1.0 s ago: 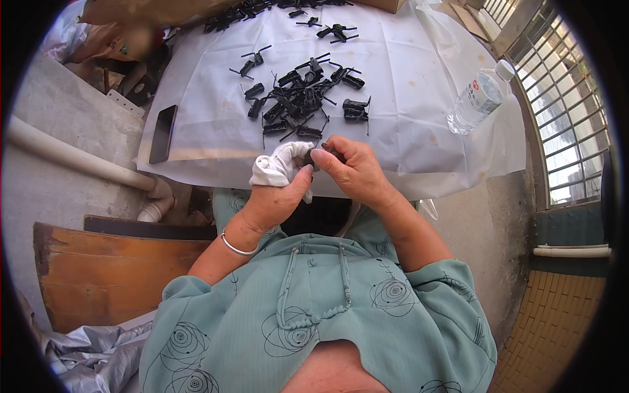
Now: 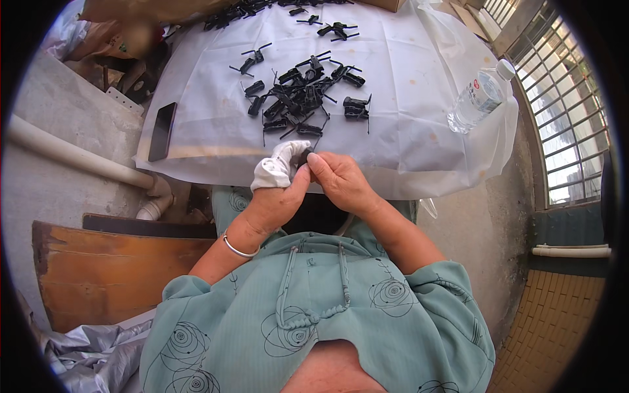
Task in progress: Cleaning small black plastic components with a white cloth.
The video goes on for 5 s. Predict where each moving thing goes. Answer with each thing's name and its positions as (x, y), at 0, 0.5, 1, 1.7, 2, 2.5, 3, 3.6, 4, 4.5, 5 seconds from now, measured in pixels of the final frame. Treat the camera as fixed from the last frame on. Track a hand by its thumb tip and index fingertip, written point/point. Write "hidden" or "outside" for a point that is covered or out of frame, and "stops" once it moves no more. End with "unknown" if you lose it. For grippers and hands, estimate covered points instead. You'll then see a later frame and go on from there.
white cloth: (276, 166) (281, 166) (276, 176) (267, 157) (271, 165) (273, 167) (277, 174) (282, 168) (285, 170) (292, 182) (279, 151)
black plastic component: (305, 157) (306, 163) (295, 170) hidden hidden hidden hidden hidden hidden hidden hidden
black plastic component: (310, 130) (310, 130) (310, 130) (299, 163) (308, 170) (305, 161) (305, 165) (304, 166) (305, 165) (315, 178) hidden
black plastic component: (355, 104) (355, 104) (355, 104) (355, 104) (355, 104) (355, 104) (355, 104) (355, 104) (355, 104) (355, 104) (339, 98)
black plastic component: (356, 114) (356, 114) (356, 114) (356, 114) (356, 114) (356, 114) (356, 114) (356, 114) (356, 114) (356, 114) (341, 118)
left hand: (310, 165)/(307, 146) (306, 173)/(316, 155) (298, 177)/(300, 158) (300, 157)/(296, 146) (304, 165)/(297, 158) (307, 173)/(309, 157) (306, 176)/(304, 156) (308, 178)/(316, 163) (306, 175)/(311, 157) (313, 185)/(317, 168) (307, 146)/(308, 133)
right hand: (310, 156)/(303, 170) (312, 170)/(318, 168) (302, 168)/(308, 179) (312, 166)/(315, 159) (304, 184)/(319, 182) (314, 157)/(323, 166) (310, 163)/(306, 179) (314, 166)/(320, 167) (310, 169)/(315, 177) (329, 162)/(335, 169) (348, 105)/(350, 106)

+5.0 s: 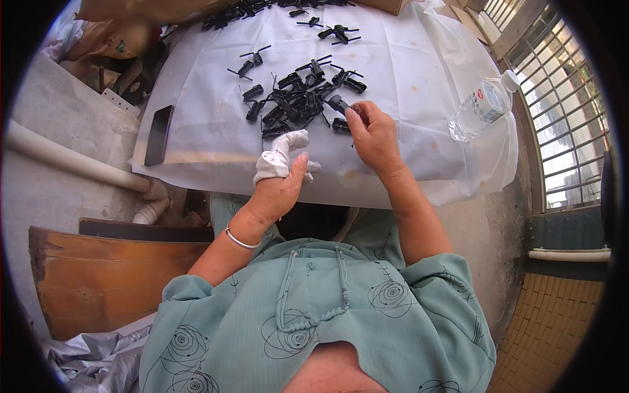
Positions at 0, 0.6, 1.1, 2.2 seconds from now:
white cloth: (277, 158) (275, 169) (279, 178) (280, 175)
black plastic component: (340, 105) (314, 162) (312, 167) (302, 172)
left hand: (307, 154)/(307, 140) (312, 174)/(316, 157) (312, 179)/(312, 161) (304, 183)/(312, 164)
right hand: (349, 111)/(350, 112) (310, 158)/(324, 163) (320, 168)/(325, 179) (312, 174)/(316, 178)

